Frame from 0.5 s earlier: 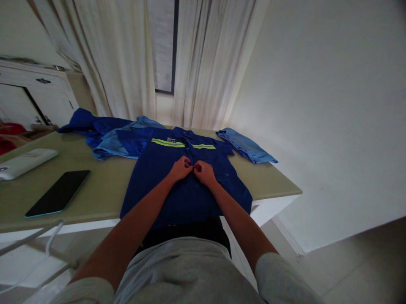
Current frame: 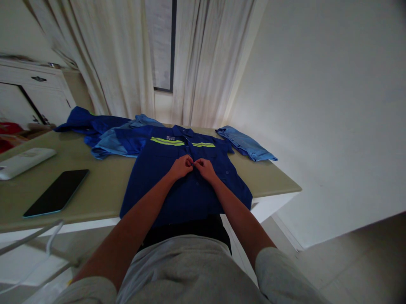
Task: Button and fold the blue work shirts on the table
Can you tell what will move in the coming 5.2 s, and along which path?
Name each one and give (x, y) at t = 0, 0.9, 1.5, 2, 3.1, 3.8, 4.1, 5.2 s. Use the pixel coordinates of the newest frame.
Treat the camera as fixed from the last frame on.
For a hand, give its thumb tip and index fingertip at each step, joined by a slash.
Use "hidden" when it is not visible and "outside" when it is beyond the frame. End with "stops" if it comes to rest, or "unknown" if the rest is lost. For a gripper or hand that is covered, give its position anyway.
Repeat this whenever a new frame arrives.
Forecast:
left hand: (191, 168)/(192, 164) (191, 166)/(191, 168) (194, 185)/(196, 185) (194, 181)/(196, 181) (195, 181)/(197, 182) (194, 184)/(196, 183) stops
right hand: (194, 163)/(194, 165) (214, 183)/(216, 181) (202, 182)/(200, 179) (202, 179)/(202, 178) (200, 183)/(198, 181) (201, 183)/(200, 182) (200, 184)/(199, 184) (197, 184)/(198, 185)

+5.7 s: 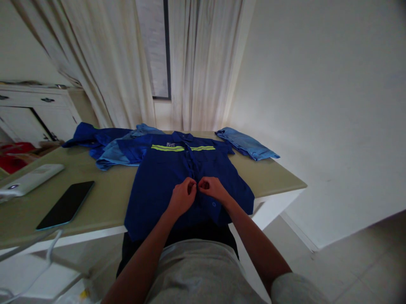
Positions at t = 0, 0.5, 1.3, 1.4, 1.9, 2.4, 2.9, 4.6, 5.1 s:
left hand: (195, 186)/(196, 186) (194, 188)/(195, 185) (193, 187)/(196, 186) (193, 187)/(197, 186) (196, 190)/(197, 188) (197, 189)/(195, 191) (197, 187)/(194, 191) (191, 149)/(186, 149) (186, 148)/(186, 145)

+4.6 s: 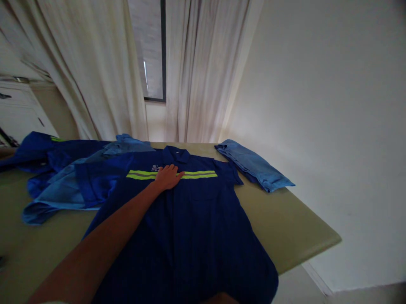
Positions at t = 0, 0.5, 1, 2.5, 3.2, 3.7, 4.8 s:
dark blue work shirt with yellow reflective stripes: (181, 220) (175, 211) (174, 208) (179, 217) (172, 223) (168, 230) (170, 227)
left hand: (184, 174)/(178, 171) (178, 170)/(179, 165) (169, 162)/(168, 149) (159, 174)/(167, 172) (100, 168)/(83, 172) unknown

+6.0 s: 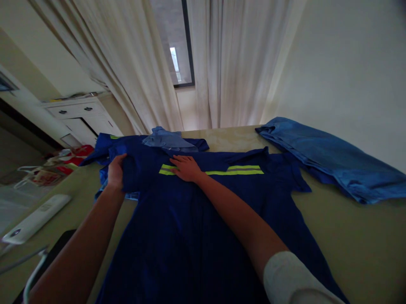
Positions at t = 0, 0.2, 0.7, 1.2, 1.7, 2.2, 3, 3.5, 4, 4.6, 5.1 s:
dark blue work shirt with yellow reflective stripes: (203, 218) (204, 219) (203, 220) (214, 221) (209, 210) (211, 205) (206, 205) (203, 205) (202, 208) (201, 207) (200, 213)
left hand: (132, 152)/(138, 149) (166, 169)/(169, 162) (164, 193)/(168, 181) (181, 161)/(176, 151) (255, 161)/(251, 153) (258, 162)/(255, 154) (264, 166)/(268, 156) (251, 153)/(251, 150) (244, 156)/(243, 154) (237, 157)/(236, 155) (256, 168)/(251, 162)
right hand: (172, 168)/(169, 158) (181, 156)/(176, 155) (184, 160)/(181, 155) (246, 154)/(250, 148) (281, 166)/(287, 167) (287, 166)/(293, 148) (298, 163)/(294, 156) (272, 186)/(254, 178) (275, 191)/(263, 184) (269, 187)/(273, 185) (272, 193)/(265, 183)

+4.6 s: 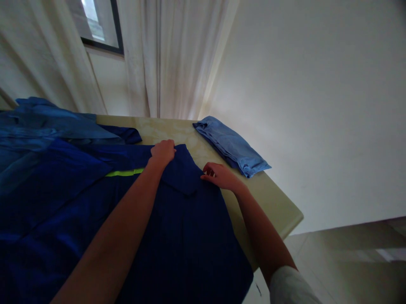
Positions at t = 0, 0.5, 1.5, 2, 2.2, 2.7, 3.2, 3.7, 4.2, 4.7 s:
dark blue work shirt with yellow reflective stripes: (127, 215) (125, 223) (107, 276) (106, 277) (110, 277) outside (121, 303) outside (119, 230) (130, 214)
left hand: (174, 150)/(173, 148) (191, 161)/(187, 155) (179, 205)/(181, 191) (179, 208)/(180, 193) (176, 206)/(176, 191) outside unknown
right hand: (200, 177)/(203, 174) (202, 181)/(197, 173) (237, 271)/(239, 255) outside/(244, 301) outside outside outside outside (268, 160)/(249, 164) (218, 194)/(221, 185)

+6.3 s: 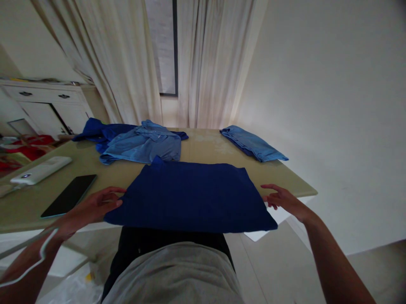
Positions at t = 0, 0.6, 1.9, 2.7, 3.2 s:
dark blue work shirt with yellow reflective stripes: (192, 196) (191, 197) (207, 192) (252, 144) (252, 144)
left hand: (124, 198)/(126, 192) (152, 158)/(147, 158) (181, 160)/(180, 160) (224, 162)/(224, 166) (167, 153)/(168, 156)
right hand: (262, 194)/(259, 187) (245, 169)/(246, 171) (254, 178)/(251, 176) (206, 141)/(205, 138) (203, 147)/(203, 145)

